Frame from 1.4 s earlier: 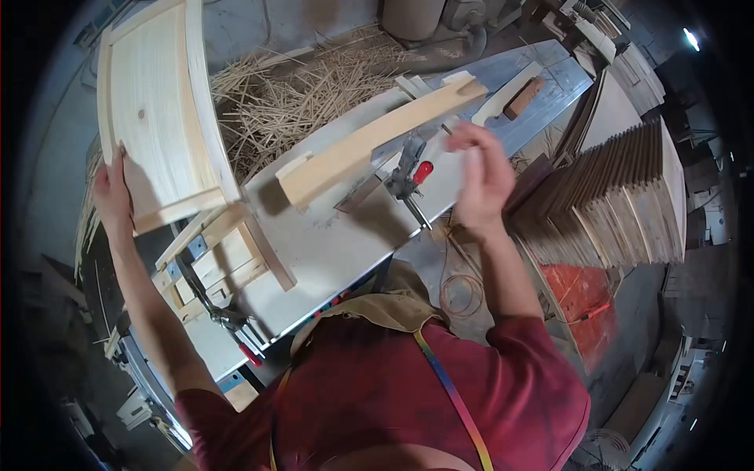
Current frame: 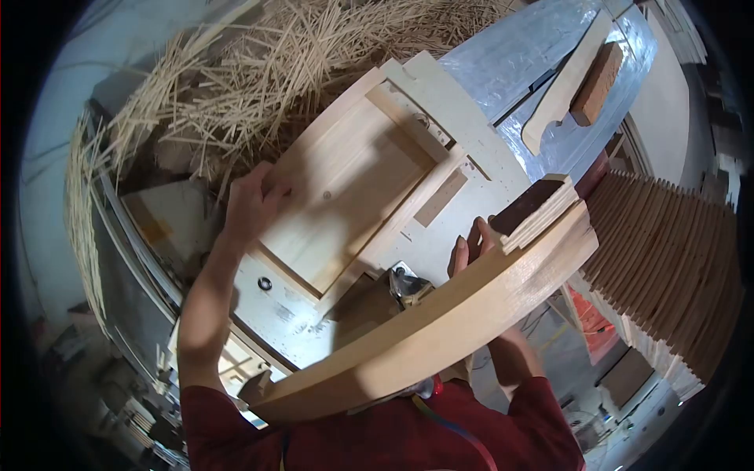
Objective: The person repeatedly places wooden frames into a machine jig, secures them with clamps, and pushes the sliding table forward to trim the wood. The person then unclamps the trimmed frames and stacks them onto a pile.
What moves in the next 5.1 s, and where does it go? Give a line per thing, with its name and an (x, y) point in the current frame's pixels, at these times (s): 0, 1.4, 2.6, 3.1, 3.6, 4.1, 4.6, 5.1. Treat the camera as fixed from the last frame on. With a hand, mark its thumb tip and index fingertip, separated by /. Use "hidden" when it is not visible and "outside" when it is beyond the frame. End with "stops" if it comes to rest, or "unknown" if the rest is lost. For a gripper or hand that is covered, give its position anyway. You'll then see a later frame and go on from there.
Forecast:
wooden panel frame: (348, 188) (328, 191) (350, 196) (342, 213) stops
red-handled toggle clamp with wooden bar: (418, 341) (406, 364) (367, 259) (382, 263) (389, 270) (387, 274) (396, 298) (396, 298)
sliding saw table with jig: (318, 318) (318, 318) (318, 318) (318, 318) (318, 318) (318, 318) (322, 302) (326, 311)
left hand: (291, 181)/(284, 181) (292, 163)/(289, 149) (305, 161)/(299, 177) (304, 340)/(271, 283) (338, 395)/(347, 395) (289, 385)/(299, 378) (298, 377)/(298, 376) (285, 393)/(303, 387)
right hand: (469, 241)/(489, 223) (418, 390)/(424, 376) (423, 317)/(433, 298) (423, 317)/(431, 303) (417, 311)/(427, 303) (419, 321)/(431, 313) (497, 190)/(523, 176) (502, 166)/(533, 172)

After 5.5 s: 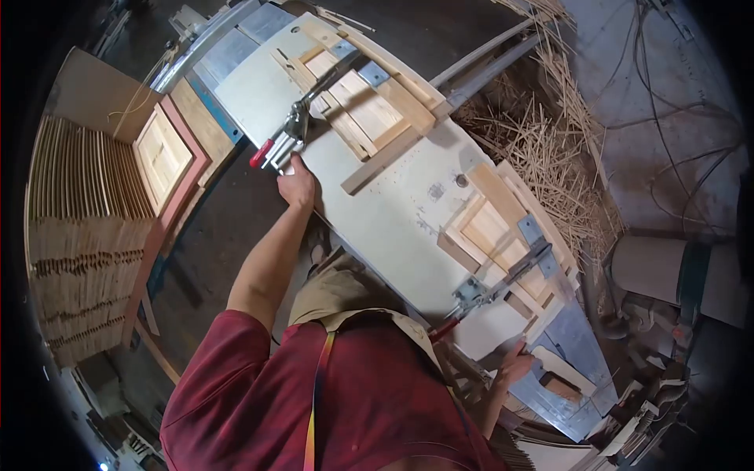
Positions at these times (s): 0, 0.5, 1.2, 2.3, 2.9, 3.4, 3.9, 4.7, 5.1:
sliding saw table with jig: (406, 218) (409, 212) (406, 224) (456, 269) (442, 272) (454, 270) (454, 264) (446, 240) (424, 231)
left hand: (303, 152)/(296, 176) (303, 154)/(298, 178) (446, 328)/(444, 320) (457, 325)/(441, 323) (458, 328)/(437, 325) (457, 329)/(434, 326) (455, 328)/(432, 324) (453, 316)/(435, 316) (451, 313)/(435, 315)
right hand: (531, 338)/(528, 357) (523, 339)/(539, 336) (516, 340)/(535, 330) (544, 428)/(554, 426) (558, 408)/(562, 406) (558, 399)/(560, 399) (557, 401)/(559, 401) (566, 421)/(568, 421) (583, 441)/(577, 443)

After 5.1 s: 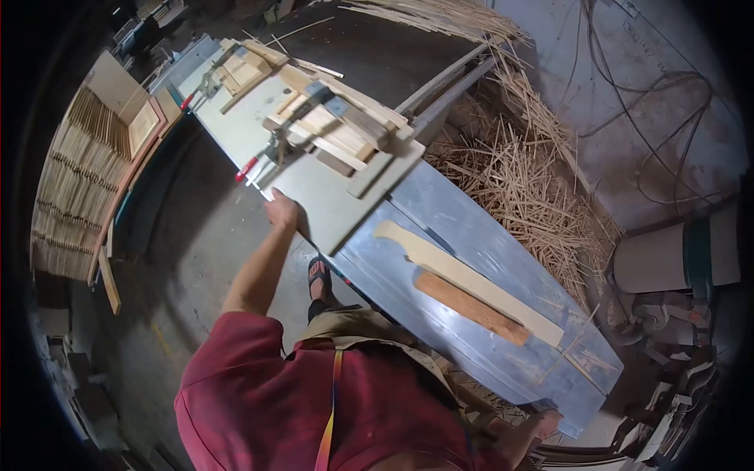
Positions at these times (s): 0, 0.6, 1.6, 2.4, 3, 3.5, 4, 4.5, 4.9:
wooden panel frame: (245, 68) (245, 68) (245, 68) (245, 68) (249, 65) outside (120, 95) (128, 125) (127, 125)
red-handled toggle clamp with wooden bar: (283, 135) (283, 135) (302, 121) (273, 118) hidden hidden hidden hidden hidden
red-handled toggle clamp with wooden bar: (212, 80) (212, 80) (214, 61) (190, 59) stops
left hand: (281, 187)/(278, 202) (234, 180)/(234, 190) (201, 84)/(198, 92) (178, 49)/(188, 54) (165, 104)/(171, 111) (149, 111)/(155, 116) (116, 120)/(124, 116) (122, 142)/(129, 141) (122, 140)/(129, 143)
right hand: (561, 414)/(553, 418) (347, 176)/(352, 178) (264, 150)/(286, 153) (251, 129)/(267, 130) (268, 42)/(276, 37) outside (136, 73)/(138, 71) (139, 108)/(141, 103) (137, 110)/(141, 104)

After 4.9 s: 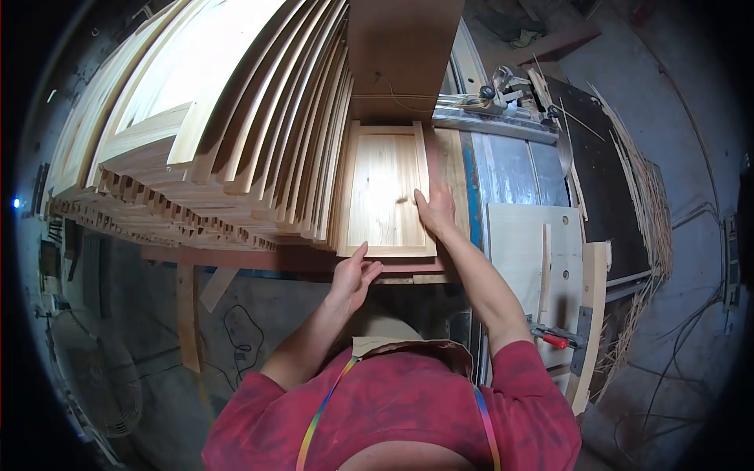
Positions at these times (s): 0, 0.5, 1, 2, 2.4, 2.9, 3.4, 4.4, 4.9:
wooden panel frame: (555, 449) (555, 449) (555, 449) (674, 373) (572, 301) (539, 325) (548, 314) (557, 317) (562, 319)
red-handled toggle clamp with wooden bar: (563, 338) (563, 338) (563, 338) (563, 338) (567, 331) (569, 329) (550, 316) (546, 322) (543, 326)
left hand: (371, 245)/(376, 254) (401, 266)/(414, 273) (650, 419)/(651, 415) (685, 360)/(681, 353) (571, 345)/(577, 338) (542, 349)/(550, 344) (530, 340)/(519, 328) outside (646, 429)/(648, 420)
right hand: (423, 193)/(433, 183) (453, 260)/(456, 259) outside (681, 406)/(683, 402) (615, 301)/(619, 294) (587, 315)/(590, 306) (589, 322)/(594, 310) unknown

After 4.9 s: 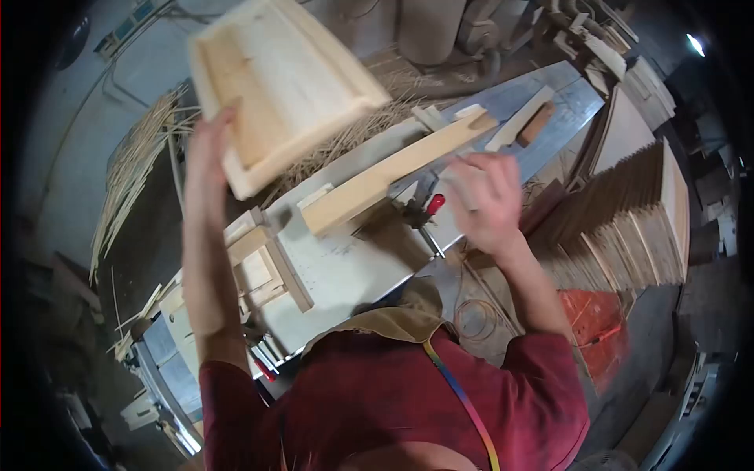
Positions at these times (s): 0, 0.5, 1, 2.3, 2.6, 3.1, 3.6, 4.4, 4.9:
wooden panel frame: (280, 88) (346, 148) (382, 167) (383, 179) stops
sliding saw table with jig: (342, 271) (342, 271) (342, 271) (339, 266) (337, 270) (345, 275) (344, 269) (432, 214) (449, 200)
left hand: (237, 107)/(238, 103) (327, 141)/(323, 142) (369, 151)/(361, 151) (276, 371)/(295, 376) (276, 370)/(294, 375) (273, 369)/(289, 373) (453, 269)/(448, 266) (466, 220)/(468, 242) (472, 211)/(474, 238)
right hand: (461, 181)/(458, 159) (440, 198)/(450, 196) (454, 235)/(463, 231) (472, 143)/(492, 149) (466, 148)/(486, 154) (459, 158)/(475, 154) (468, 155)/(461, 166) (584, 123)/(585, 127) (562, 118)/(564, 120)

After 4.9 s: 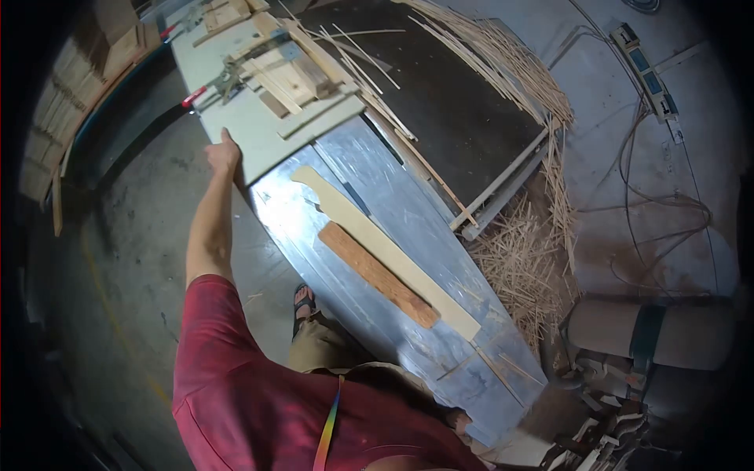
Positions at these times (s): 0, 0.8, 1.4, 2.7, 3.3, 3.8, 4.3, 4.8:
wooden panel frame: (226, 12) (226, 12) (226, 12) (226, 12) (226, 12) (226, 12) (226, 12) outside
red-handled toggle clamp with wooden bar: (233, 73) (233, 73) (233, 73) (240, 56) (233, 47) (224, 49) hidden hidden
red-handled toggle clamp with wooden bar: (188, 20) (188, 20) (188, 20) (217, 20) (219, 22) (212, 13) (209, 20) (209, 20)
left hand: (232, 129)/(218, 150) (229, 126)/(210, 151) (234, 126)/(219, 149) (205, 33)/(199, 39) (205, 33)/(199, 39) (197, 3)/(198, 22) (189, 23)/(194, 32) (165, 44)/(168, 51)
right hand: (471, 408)/(469, 412) (478, 419)/(477, 424) (483, 446)/(482, 452) (226, 82)/(234, 90) (216, 73)/(226, 82) (216, 63)/(226, 67) outside outside

